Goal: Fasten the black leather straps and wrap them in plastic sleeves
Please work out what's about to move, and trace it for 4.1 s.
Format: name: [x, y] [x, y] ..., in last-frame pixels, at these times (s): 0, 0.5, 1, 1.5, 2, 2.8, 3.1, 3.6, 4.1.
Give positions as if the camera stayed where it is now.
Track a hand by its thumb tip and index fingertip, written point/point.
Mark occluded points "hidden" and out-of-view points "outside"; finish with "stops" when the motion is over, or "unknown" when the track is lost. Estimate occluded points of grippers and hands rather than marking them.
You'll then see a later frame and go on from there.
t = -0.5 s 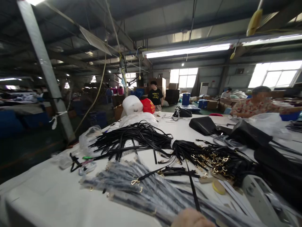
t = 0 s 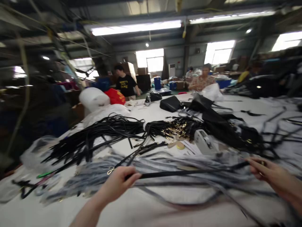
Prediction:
long black leather strap: [186, 172] [204, 179] [205, 186] hidden hidden [194, 195] [195, 195] [196, 192] [197, 193]
short black buckle strap: hidden hidden hidden hidden hidden hidden [146, 150] [136, 165] [139, 183]
short black buckle strap: hidden hidden hidden hidden hidden hidden [153, 148] [148, 155] [148, 164]
left hand: [141, 175]/[134, 185] [138, 186]/[129, 194] [166, 191]/[161, 198] unknown
right hand: [254, 158]/[256, 161] [292, 140]/outside [242, 142]/[245, 140] unknown

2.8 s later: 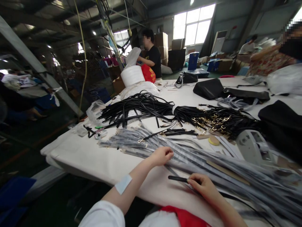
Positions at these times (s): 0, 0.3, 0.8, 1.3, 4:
long black leather strap: [224, 195] [226, 196] [229, 195] [230, 197] hidden
short black buckle strap: hidden [172, 133] [162, 143] [163, 158] hidden
short black buckle strap: hidden [181, 133] [176, 138] [173, 146] [173, 149]
left hand: [173, 153]/[172, 155] [172, 135]/[170, 131] [157, 147]/[156, 147] [162, 155]/[159, 153] [206, 187]/[204, 186]

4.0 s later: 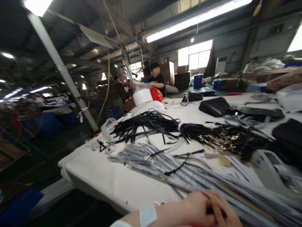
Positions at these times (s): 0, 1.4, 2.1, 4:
long black leather strap: hidden [279, 221] [277, 220] [228, 206]
short black buckle strap: hidden [211, 195] [211, 194] [216, 200]
left hand: [217, 214]/[215, 214] [215, 195]/[213, 201] [215, 195]/[213, 202] [235, 219]/[228, 206]

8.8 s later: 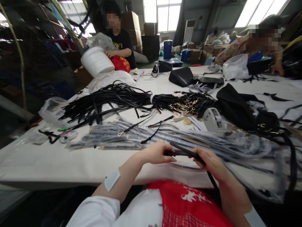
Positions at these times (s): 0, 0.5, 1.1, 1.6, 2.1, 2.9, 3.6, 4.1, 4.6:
long black leather strap: [198, 158] [205, 176] [185, 152] [188, 155] [191, 159] [201, 156] [184, 156] [183, 155] [188, 157]
short black buckle strap: [170, 153] [173, 150] [179, 154] [180, 156] [181, 158] [106, 143] [104, 146] stops
left hand: [176, 161]/[175, 159] [183, 158]/[182, 156] [190, 164]/[189, 157] unknown
right hand: [195, 148]/[191, 160] [185, 153]/[185, 162] [185, 155]/[191, 165] unknown

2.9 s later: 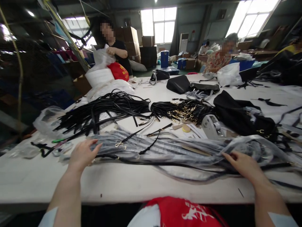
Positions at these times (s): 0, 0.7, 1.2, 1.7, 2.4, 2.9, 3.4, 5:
long black leather strap: [203, 168] [185, 172] [184, 170] [188, 173] stops
strap in a plastic sleeve: hidden hidden hidden [180, 165] [186, 163] [190, 157] [190, 171] outside
left hand: [102, 144]/[99, 144] [165, 178]/[163, 180] [162, 178]/[158, 181] [170, 174]/[170, 168] [176, 172]/[176, 162] [185, 174]/[186, 158] [195, 185]/[177, 179] unknown

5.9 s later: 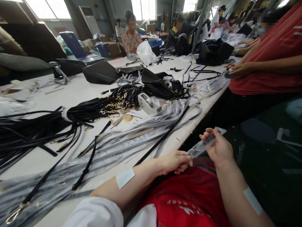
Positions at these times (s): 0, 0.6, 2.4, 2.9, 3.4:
strap in a plastic sleeve: [199, 148] [191, 152] [170, 151] [159, 160] [166, 146]
left hand: [195, 158]/[192, 165] [183, 163]/[185, 167] [173, 160]/[170, 157] [149, 150]/[173, 152] [174, 160]/[163, 150]
right hand: [215, 127]/[209, 131] [204, 132]/[200, 134] unknown

